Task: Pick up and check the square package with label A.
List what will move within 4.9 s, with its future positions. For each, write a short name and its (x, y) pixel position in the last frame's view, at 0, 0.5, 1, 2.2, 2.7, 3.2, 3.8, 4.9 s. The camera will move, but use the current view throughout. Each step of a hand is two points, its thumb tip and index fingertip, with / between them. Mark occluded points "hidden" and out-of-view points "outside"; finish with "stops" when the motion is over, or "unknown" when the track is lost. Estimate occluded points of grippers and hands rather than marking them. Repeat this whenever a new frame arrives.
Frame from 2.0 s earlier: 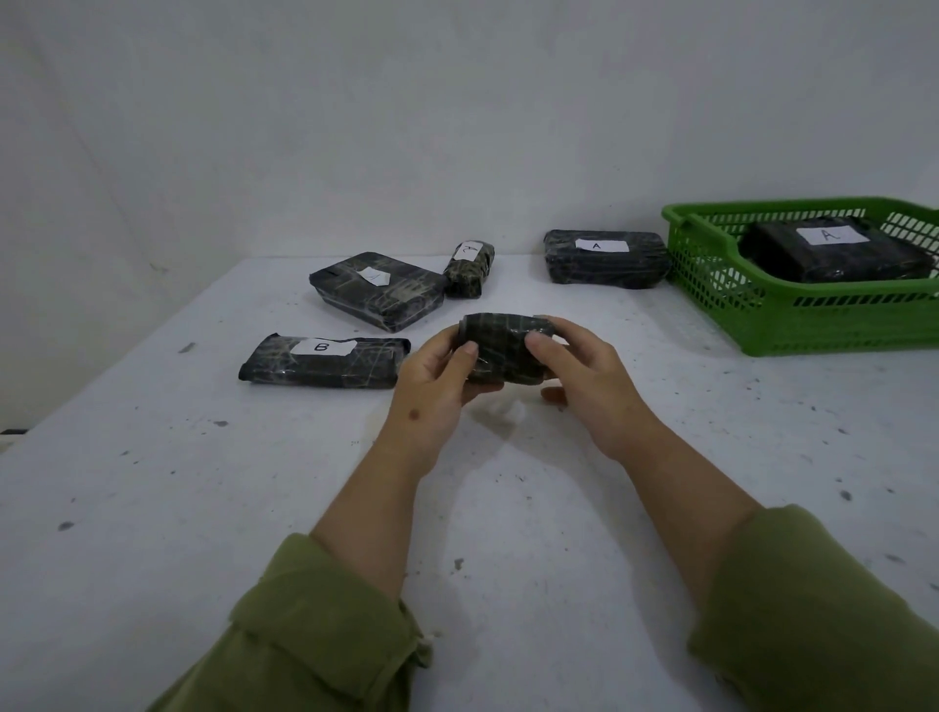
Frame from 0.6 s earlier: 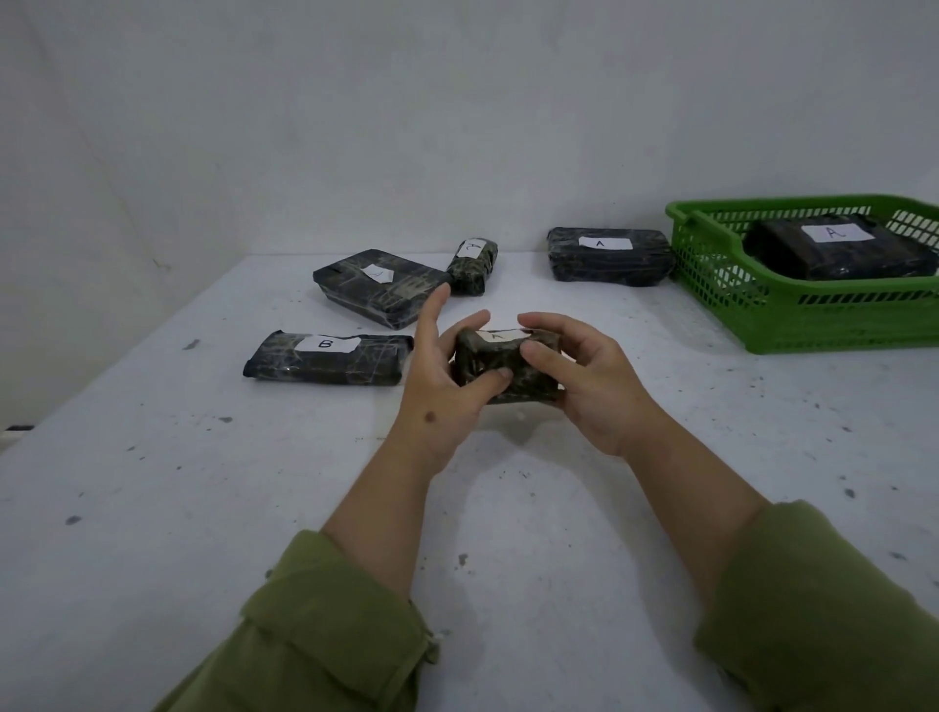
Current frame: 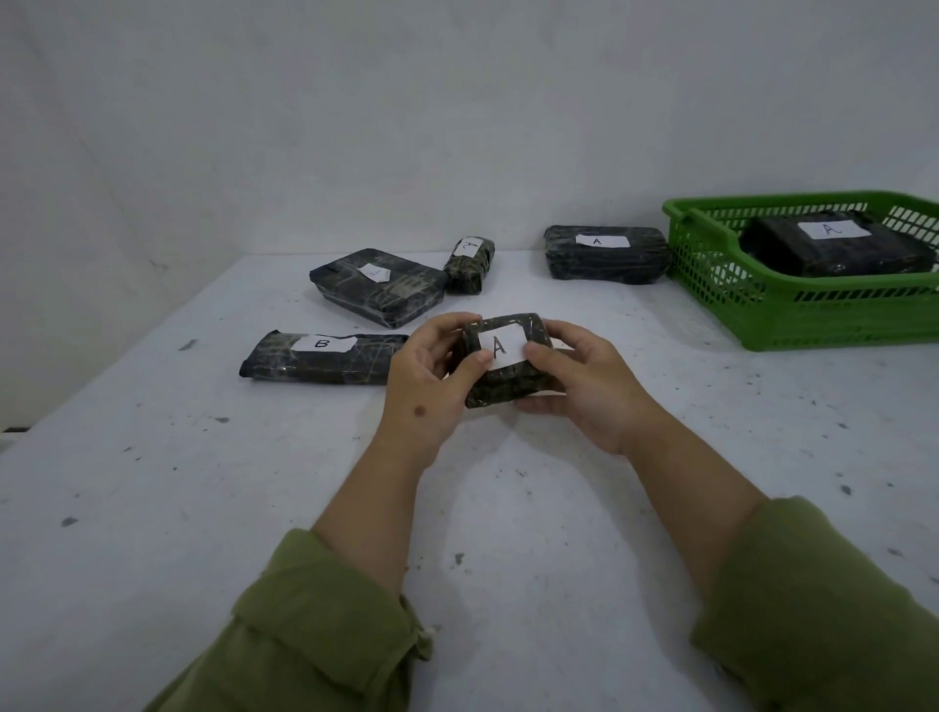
small square black package labeled A: (505, 358) (507, 339) (516, 339) (506, 376) (494, 346) (496, 348) (516, 343) (797, 260)
left hand: (489, 354)/(485, 319) (483, 331)/(494, 318) (494, 333)/(497, 320) (501, 347)/(500, 328) (464, 331)/(453, 339) (460, 331)/(467, 321) (465, 312)/(506, 323) (774, 280)/(751, 236)
right hand: (521, 344)/(517, 323) (540, 331)/(530, 313) (521, 351)/(536, 301) (521, 339)/(504, 322) (502, 367)/(515, 323) (505, 362)/(515, 306) (508, 363)/(520, 292) (824, 256)/(808, 236)

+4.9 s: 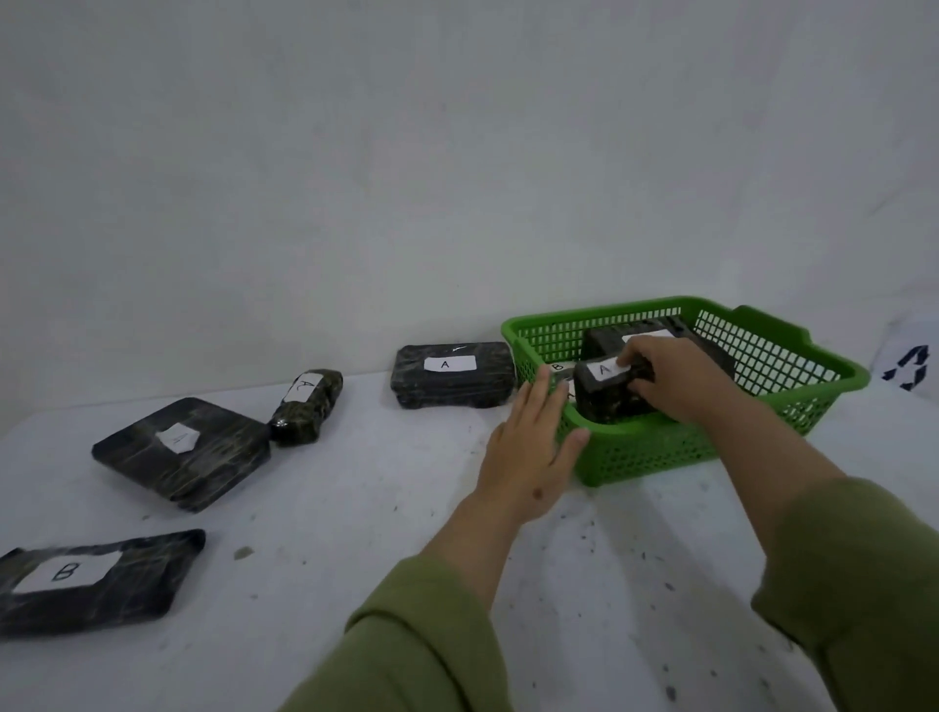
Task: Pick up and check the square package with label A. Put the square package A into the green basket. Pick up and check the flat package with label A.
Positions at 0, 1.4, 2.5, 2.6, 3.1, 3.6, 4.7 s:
flat black package labeled A: (183, 451) (185, 445) (314, 544) (323, 575) (301, 589) (314, 568) (270, 523)
left hand: (584, 424)/(563, 374) (145, 432)/(105, 424) (239, 511)/(233, 482) (253, 530)/(246, 502) (223, 517)/(217, 529) (237, 525)/(239, 493) (222, 532)/(181, 485)
right hand: (631, 385)/(617, 365) (218, 462)/(254, 481) (383, 469)/(374, 446) (382, 478)/(367, 474) (363, 485)/(351, 492) (382, 475)/(372, 477) (327, 535)/(363, 438)

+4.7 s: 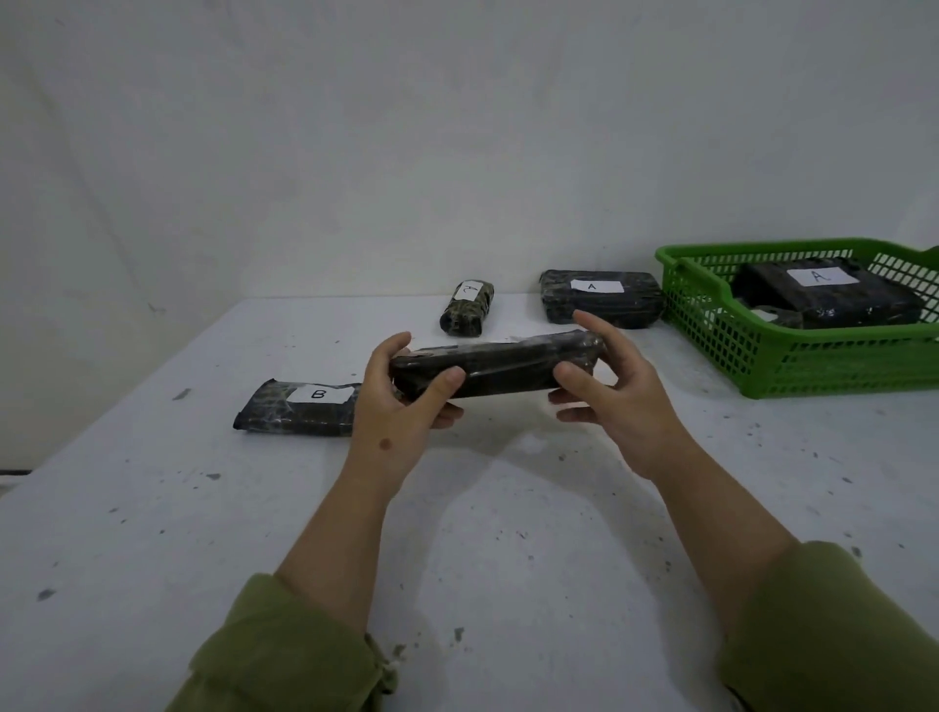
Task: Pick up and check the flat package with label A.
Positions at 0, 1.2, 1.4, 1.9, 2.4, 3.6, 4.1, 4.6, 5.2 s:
flat black package labeled A: (496, 366) (497, 367) (492, 368) (514, 365) (506, 389) (513, 390) (510, 383) (508, 375) (513, 350)
left hand: (456, 368)/(418, 332) (451, 358)/(425, 359) (446, 355)/(419, 356) (463, 366)/(422, 325) (433, 356)/(423, 390) (470, 410)/(433, 349) (480, 431)/(431, 351) (477, 411)/(417, 344) (502, 424)/(431, 340)
right hand: (558, 370)/(570, 310) (551, 344)/(560, 335) (537, 361)/(554, 331) (577, 329)/(576, 324) (563, 344)/(562, 339) (562, 353)/(575, 355) (560, 406)/(562, 337) (562, 382)/(576, 350) (579, 351)/(578, 323)

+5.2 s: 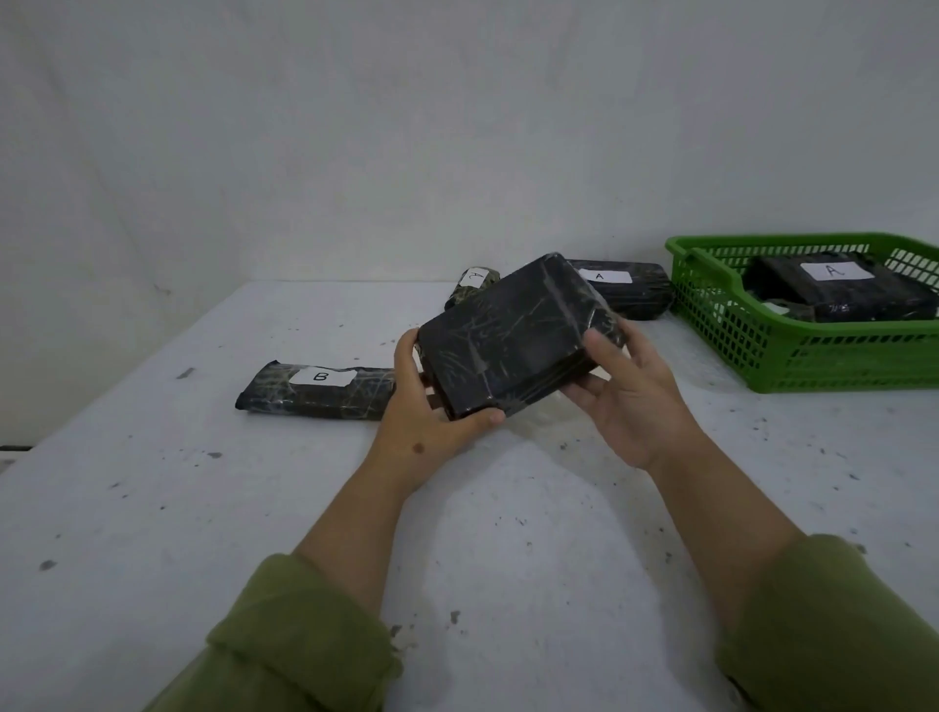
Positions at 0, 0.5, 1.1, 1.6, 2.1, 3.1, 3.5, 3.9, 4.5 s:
flat black package labeled A: (518, 336) (513, 342) (495, 355) (505, 359) (501, 357) (516, 355) (504, 360) stops
left hand: (504, 411)/(436, 325) (450, 321)/(416, 275) (457, 335)/(446, 312) (468, 345)/(462, 323) (442, 339)/(455, 329) (465, 338)/(431, 327) (447, 336)/(437, 335) (475, 344)/(413, 336) (489, 346)/(374, 325)
right hand: (585, 339)/(585, 312) (553, 348)/(567, 274) (530, 330)/(536, 300) (529, 338)/(540, 320) (545, 332)/(534, 320) (591, 312)/(589, 312) (579, 320)/(573, 323) (535, 343)/(574, 327) (517, 350)/(579, 317)

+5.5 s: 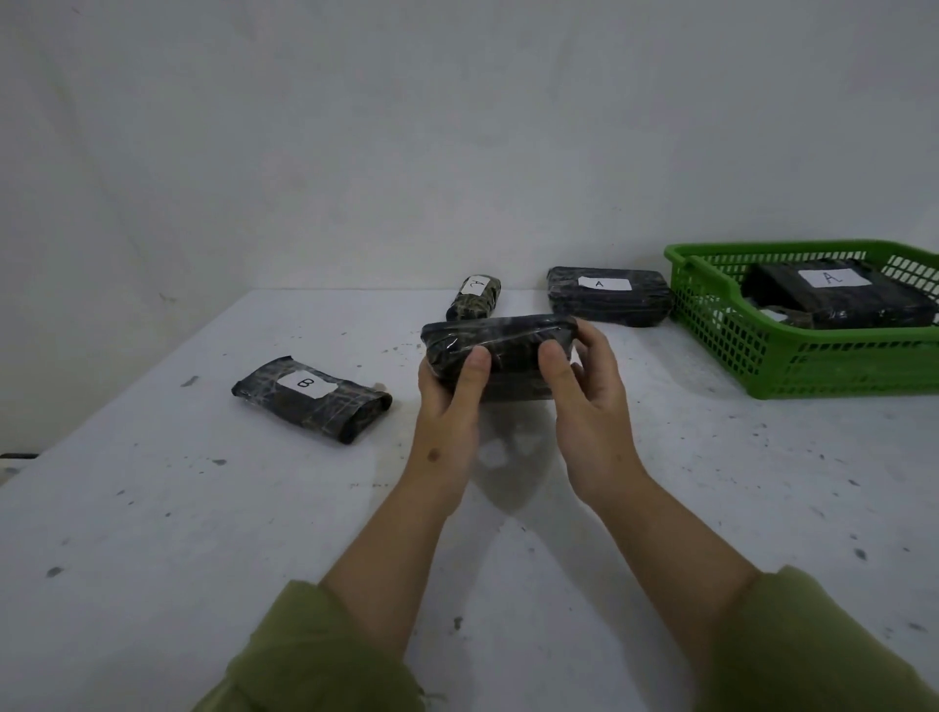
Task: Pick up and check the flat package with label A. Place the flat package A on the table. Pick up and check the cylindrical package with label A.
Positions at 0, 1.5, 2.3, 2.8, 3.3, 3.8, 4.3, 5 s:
flat black package labeled A: (499, 352) (504, 344) (387, 317) (347, 286) (388, 292) (391, 284) (390, 278) (391, 292)
cylindrical dark package labeled A: (474, 299) (474, 299) (474, 299) (474, 299) (474, 299) (474, 299) (479, 299) (490, 379)
left hand: (482, 347)/(470, 327) (506, 376)/(484, 345) (332, 317)/(340, 292) (296, 236)/(324, 264) (364, 315)/(360, 300) (345, 301)/(363, 294) (394, 300)/(396, 262) (431, 370)/(421, 361)
right hand: (543, 347)/(546, 316) (546, 344)/(549, 326) (408, 358)/(406, 283) (384, 313)/(375, 299) (378, 340)/(397, 335) (410, 317)/(408, 294) (459, 316)/(476, 287) (524, 398)/(505, 312)

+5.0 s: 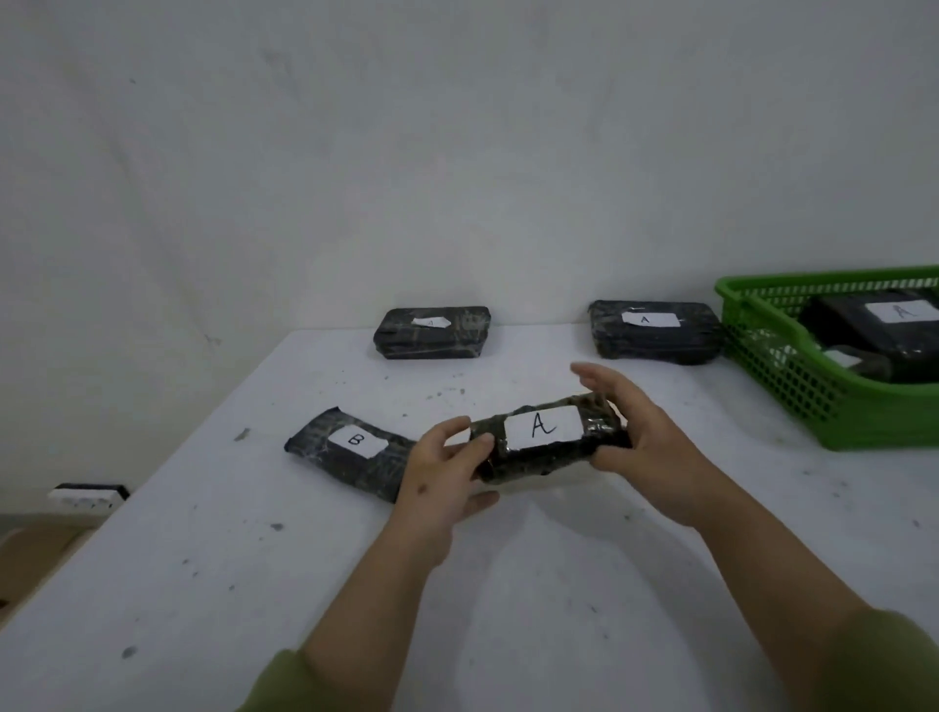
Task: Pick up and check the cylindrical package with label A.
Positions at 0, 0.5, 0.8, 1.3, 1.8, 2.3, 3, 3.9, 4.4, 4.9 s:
cylindrical dark package labeled A: (546, 437) (524, 465) (522, 465) (531, 461) (534, 456) (528, 456) (529, 458) (538, 483) (552, 487) (528, 508)
left hand: (486, 430)/(473, 417) (466, 453)/(465, 431) (459, 447)/(459, 426) (467, 449)/(469, 430) (480, 459)/(465, 420) (478, 461)/(463, 421) (480, 456)/(479, 454) (503, 478)/(489, 474) (533, 490)/(517, 465) (515, 476)/(501, 424)
right hand: (584, 460)/(563, 372) (580, 434)/(563, 412) (568, 446)/(562, 429) (577, 459)/(561, 429) (578, 474)/(568, 416) (589, 461)/(575, 408) (564, 463)/(561, 438) (574, 442)/(566, 444) (570, 446)/(568, 418) (546, 451)/(526, 423)

